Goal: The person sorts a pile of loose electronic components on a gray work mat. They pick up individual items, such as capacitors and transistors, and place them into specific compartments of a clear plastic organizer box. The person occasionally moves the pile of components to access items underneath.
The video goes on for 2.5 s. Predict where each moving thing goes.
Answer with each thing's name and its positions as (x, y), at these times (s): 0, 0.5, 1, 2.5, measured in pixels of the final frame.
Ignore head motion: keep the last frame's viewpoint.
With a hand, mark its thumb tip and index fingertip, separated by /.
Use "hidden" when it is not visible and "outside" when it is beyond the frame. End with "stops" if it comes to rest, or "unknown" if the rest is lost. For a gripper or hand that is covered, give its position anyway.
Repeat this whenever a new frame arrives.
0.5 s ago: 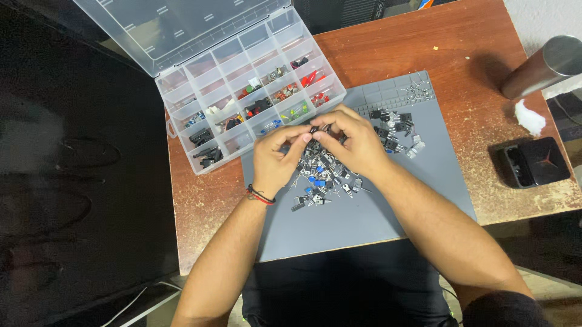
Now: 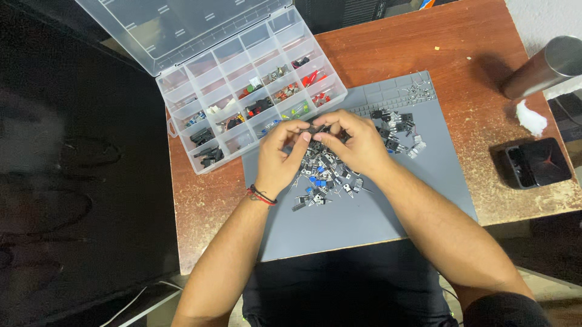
left hand: (307, 133)/(308, 125) (293, 130)/(305, 118) (297, 131)/(296, 127) (313, 135)/(312, 130)

